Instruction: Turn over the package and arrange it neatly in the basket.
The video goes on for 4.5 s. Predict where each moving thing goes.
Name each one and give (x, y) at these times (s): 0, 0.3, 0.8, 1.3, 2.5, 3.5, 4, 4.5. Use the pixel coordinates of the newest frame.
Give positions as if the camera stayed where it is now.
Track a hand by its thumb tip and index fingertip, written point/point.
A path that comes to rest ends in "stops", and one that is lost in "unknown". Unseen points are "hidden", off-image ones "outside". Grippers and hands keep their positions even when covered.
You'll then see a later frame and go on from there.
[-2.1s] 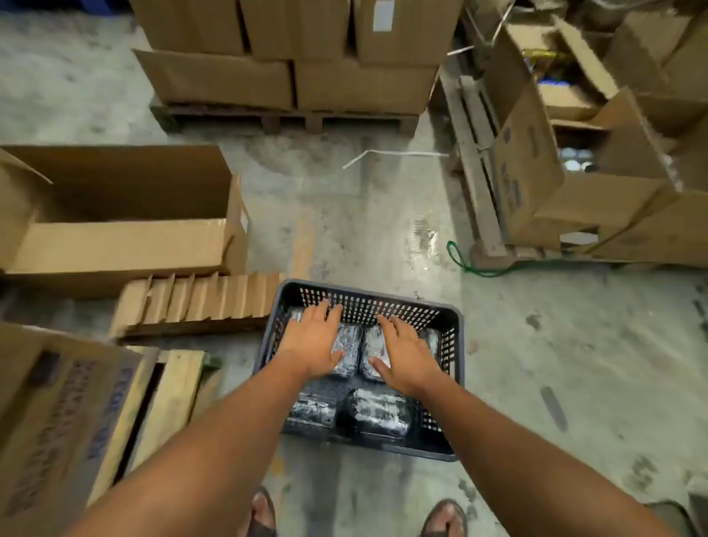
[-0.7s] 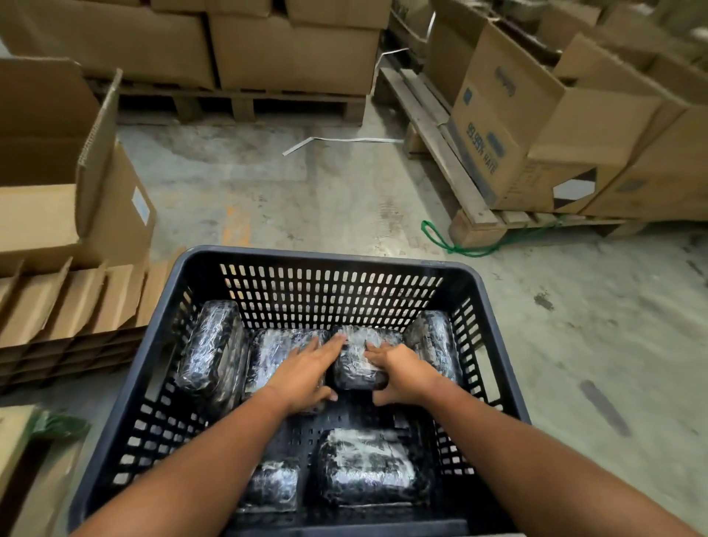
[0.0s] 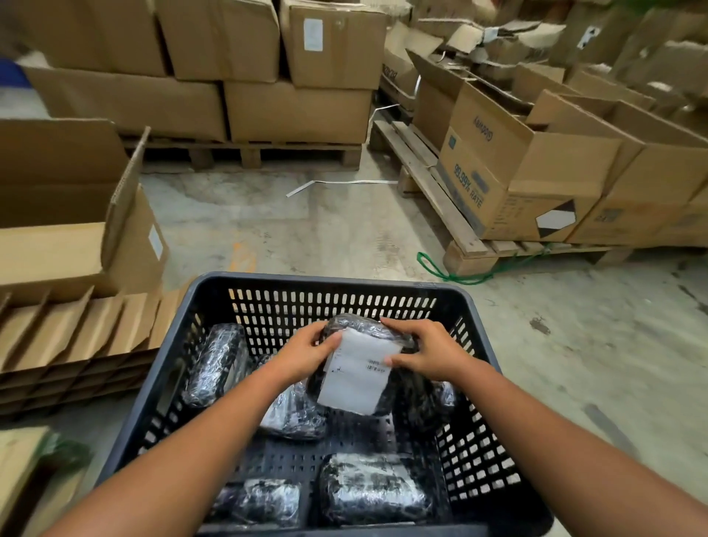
black plastic-wrapped package with white label: (358, 367) (359, 378) (370, 388) (368, 387) (374, 391) (370, 429) stops
black plastic-wrapped package with white label: (434, 396) (434, 396) (434, 396) (434, 396) (427, 397) (421, 360) (382, 372) (376, 377)
left hand: (343, 333)/(341, 323) (344, 356)/(340, 309) (347, 381)/(354, 338) (343, 380)/(345, 336) (372, 426)/(363, 355) (422, 419)/(400, 333) (371, 374)/(361, 305) (384, 415)/(365, 326)
right hand: (385, 364)/(384, 319) (379, 360)/(372, 324) (388, 370)/(378, 339) (396, 366)/(383, 337) (402, 360)/(396, 333) (418, 330)/(434, 302) (391, 348)/(402, 307) (387, 419)/(401, 325)

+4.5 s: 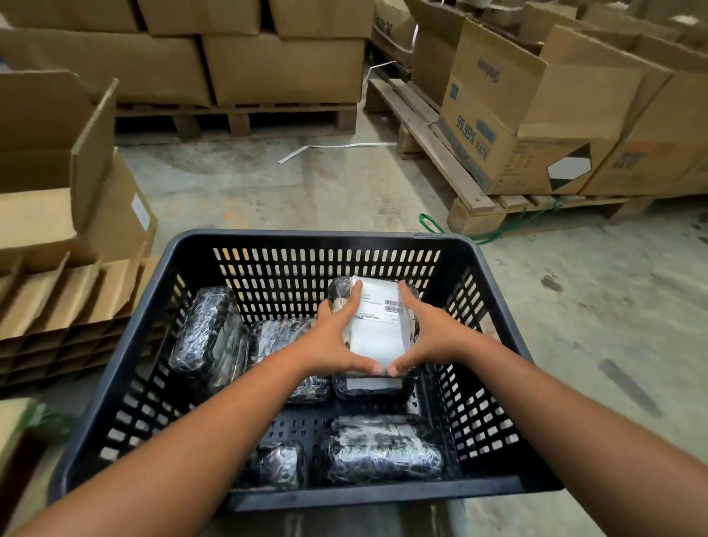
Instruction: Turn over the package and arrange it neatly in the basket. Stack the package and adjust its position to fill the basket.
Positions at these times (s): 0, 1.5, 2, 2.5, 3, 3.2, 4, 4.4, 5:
black plastic-wrapped package with white label: (373, 324) (364, 361) stops
black plastic-wrapped package with white label: (383, 451) (378, 451) (378, 411) (376, 329) (371, 321) (371, 320) (370, 316) (368, 316) (360, 318)
black plastic-wrapped package with white label: (285, 352) (285, 352) (285, 352) (285, 352) (285, 352) (285, 352) (285, 352) (285, 352) (258, 360)
left hand: (386, 372)/(362, 281) (338, 470)/(373, 419) (344, 422)/(389, 382) (339, 305)/(345, 275) (365, 351)/(342, 280) (367, 378)/(339, 285) (362, 372)/(343, 280) (353, 363)/(337, 276) (212, 392)/(231, 306)
right hand: (390, 377)/(402, 282) (425, 481)/(389, 433) (421, 430)/(384, 386) (404, 311)/(402, 261) (390, 294)/(394, 272) (373, 330)/(391, 279) (399, 371)/(399, 276) (390, 357)/(394, 275) (258, 370)/(263, 318)

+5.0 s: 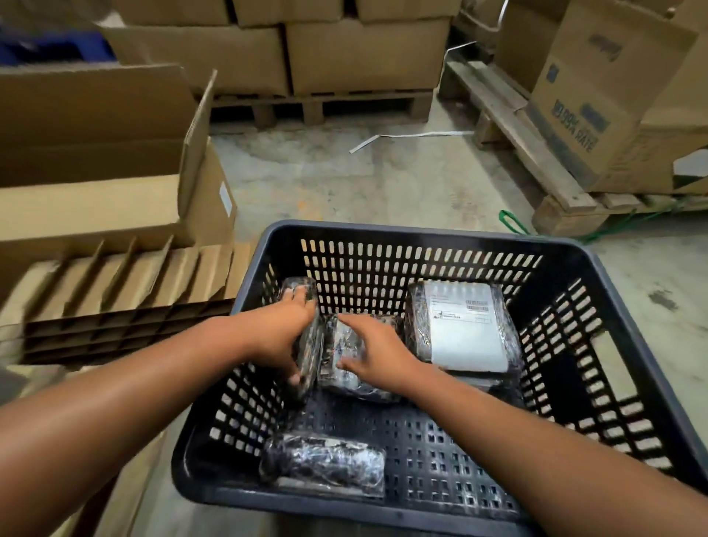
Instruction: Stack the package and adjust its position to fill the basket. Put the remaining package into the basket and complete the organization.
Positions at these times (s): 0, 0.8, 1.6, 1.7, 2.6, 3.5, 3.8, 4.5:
black plastic-wrapped package with white label: (354, 360) (323, 334) (364, 316) (361, 304) (359, 330) (366, 354) (355, 408) (355, 408)
black plastic-wrapped package with white label: (303, 332) (293, 342) (293, 366) (293, 366) (293, 366) (293, 366) (296, 346) (296, 327)
left hand: (298, 383)/(315, 297) (292, 363)/(312, 297) (355, 310)/(349, 229) (344, 303)/(331, 230) (339, 372)/(331, 296) (328, 382)/(337, 326) (309, 338)/(321, 300) (288, 311)/(297, 309)
right hand: (338, 364)/(343, 311) (353, 354)/(334, 314) (414, 258)/(409, 235) (397, 303)/(403, 233) (379, 381)/(382, 277) (391, 388)/(401, 347) (368, 347)/(362, 305) (302, 361)/(303, 323)

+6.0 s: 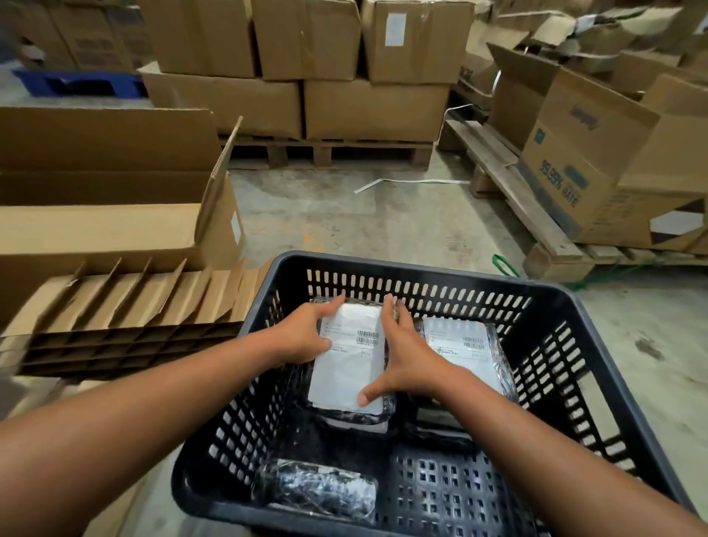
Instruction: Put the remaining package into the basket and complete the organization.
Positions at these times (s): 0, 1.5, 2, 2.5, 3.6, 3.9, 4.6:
black plastic-wrapped package with white label: (350, 358) (352, 367) (359, 414) stops
black plastic-wrapped package with white label: (319, 490) (319, 490) (325, 488) (334, 464) (373, 344) (360, 353) (357, 349)
left hand: (325, 343)/(341, 294) (330, 419)/(333, 325) (295, 473)/(316, 422) (297, 485)/(326, 431) (346, 405)/(338, 270) (343, 413)/(319, 288) (341, 398)/(350, 301)
right hand: (354, 403)/(390, 294) (364, 412)/(368, 348) (368, 494)/(356, 437) (380, 456)/(356, 419) (406, 311)/(406, 288) (360, 400)/(382, 297) (364, 401)/(385, 306)

